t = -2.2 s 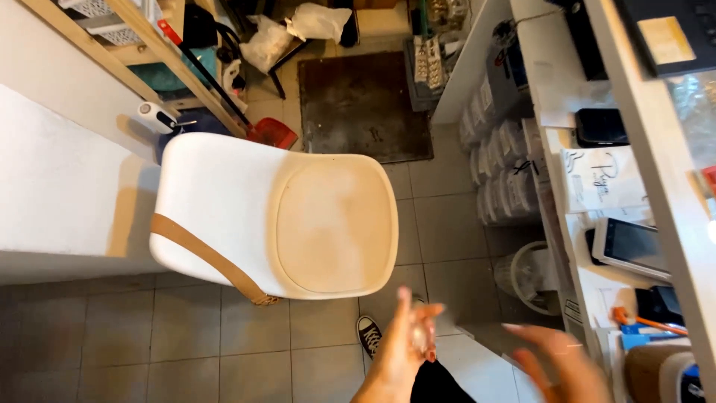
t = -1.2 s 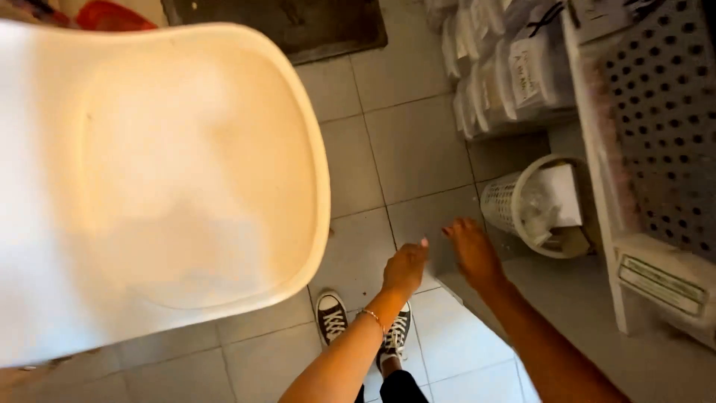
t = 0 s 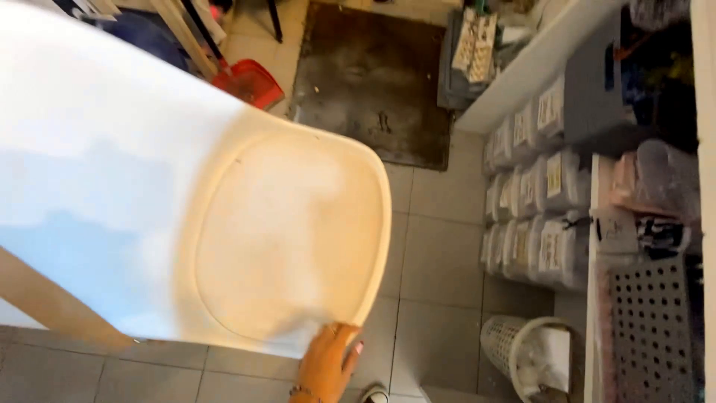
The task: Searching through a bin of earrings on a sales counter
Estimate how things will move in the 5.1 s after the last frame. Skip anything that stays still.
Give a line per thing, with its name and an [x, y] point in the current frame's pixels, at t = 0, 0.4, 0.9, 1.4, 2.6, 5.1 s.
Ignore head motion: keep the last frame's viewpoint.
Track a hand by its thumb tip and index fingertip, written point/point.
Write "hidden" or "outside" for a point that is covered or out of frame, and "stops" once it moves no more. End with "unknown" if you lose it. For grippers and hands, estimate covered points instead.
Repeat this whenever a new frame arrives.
left hand: [356, 344]/[356, 331] [330, 266]/[283, 222] [343, 264]/[291, 212] [342, 266]/[292, 213] [344, 281]/[290, 228] unknown

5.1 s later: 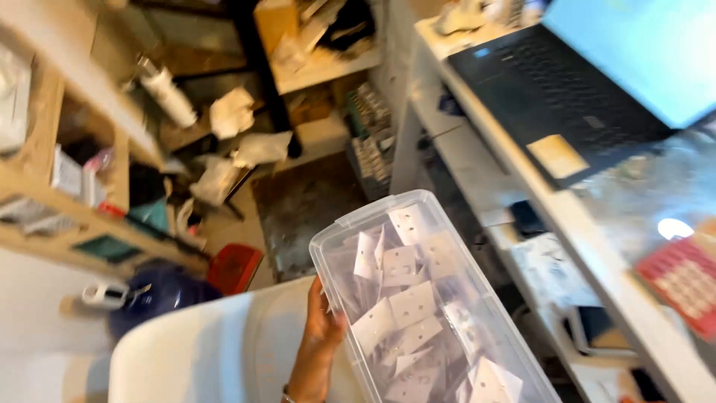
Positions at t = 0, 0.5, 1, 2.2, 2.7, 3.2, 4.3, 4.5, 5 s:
clear plastic bin of earring cards: [423, 313] outside outside outside outside outside outside stops
clear plastic bin lid: [427, 308] outside outside outside outside outside hidden hidden hidden
left hand: [345, 316]/[330, 268] outside outside outside outside outside outside outside outside

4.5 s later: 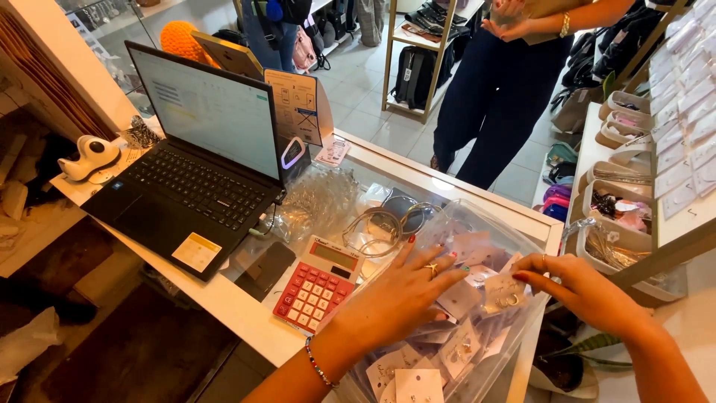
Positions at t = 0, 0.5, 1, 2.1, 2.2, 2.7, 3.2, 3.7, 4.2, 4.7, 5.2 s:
left hand: [444, 320]/[468, 273] [438, 321]/[451, 276] [429, 331]/[427, 315] [433, 318]/[428, 311] [431, 313]/[425, 306] [430, 323]/[417, 311] [420, 288]/[404, 296] [408, 280]/[406, 278] [404, 287]/[418, 273] [405, 320]/[420, 268] [398, 302]/[422, 276]
right hand: [520, 279]/[508, 278] [519, 282]/[507, 280] [520, 301]/[508, 276] [509, 282]/[505, 277] [511, 266]/[508, 257] [458, 300]/[447, 278] [477, 284]/[483, 281] [464, 300]/[462, 287] [456, 292]/[438, 279] [431, 322]/[434, 271] [445, 285]/[448, 279]

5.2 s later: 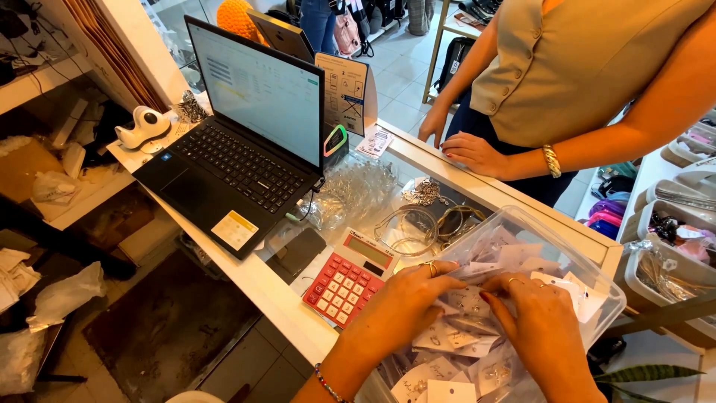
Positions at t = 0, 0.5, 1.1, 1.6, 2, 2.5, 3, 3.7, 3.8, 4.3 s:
left hand: [435, 310]/[464, 287] [426, 300]/[461, 297] [408, 305]/[434, 291] [420, 358]/[445, 304] [398, 308]/[445, 295] [410, 315]/[430, 317] outside/[443, 312] [426, 321]/[432, 316] [422, 326]/[429, 326] [413, 372]/[412, 367]
right hand: [486, 299]/[489, 293] [482, 315]/[481, 312] [494, 331]/[480, 321] [483, 347]/[469, 312] [486, 326]/[483, 324] [493, 319]/[497, 313] [489, 380]/[459, 357] [474, 392]/[440, 349] [472, 400]/[436, 345] [494, 394]/[447, 343]

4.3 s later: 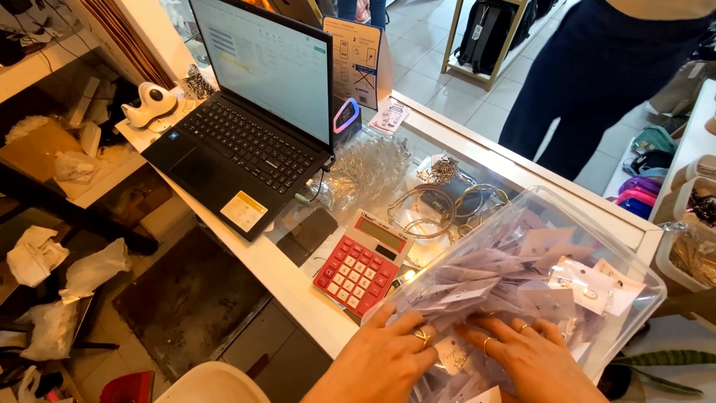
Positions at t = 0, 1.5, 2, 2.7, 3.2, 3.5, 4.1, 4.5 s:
left hand: [426, 366]/[425, 361] [466, 389]/[444, 293] [461, 396]/[456, 296] [459, 399]/[426, 341] [455, 402]/[416, 344] outside/[413, 346] [457, 400]/[422, 348] [455, 396]/[430, 348]
right hand: [512, 387]/[462, 333] [468, 384]/[471, 280] [474, 383]/[476, 366] [470, 326]/[470, 310] [478, 319]/[469, 319] [466, 309]/[475, 319] [470, 328]/[461, 323] [475, 329]/[480, 329]

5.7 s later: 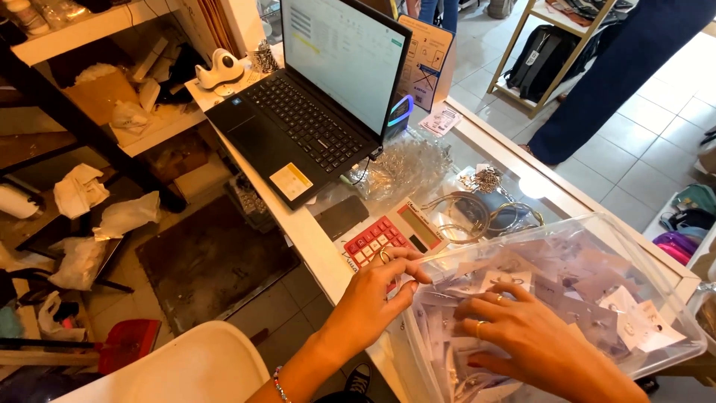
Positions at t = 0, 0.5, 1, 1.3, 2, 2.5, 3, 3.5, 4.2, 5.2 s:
left hand: [411, 286]/[426, 285] [415, 284]/[431, 290] [415, 284]/[431, 290] [417, 285]/[429, 291] [420, 285]/[433, 291] [417, 284]/[431, 273] [458, 398]/[439, 397] [452, 384]/[449, 395] [461, 378]/[446, 360] [463, 354]/[438, 331]
right hand: [465, 360]/[452, 338] [485, 366]/[470, 334] [465, 364]/[436, 339] [468, 364]/[448, 336] [461, 353]/[456, 343] [467, 337]/[451, 305] [518, 384]/[489, 392] [494, 394]/[471, 381] [496, 387]/[499, 391] [515, 334]/[505, 330]

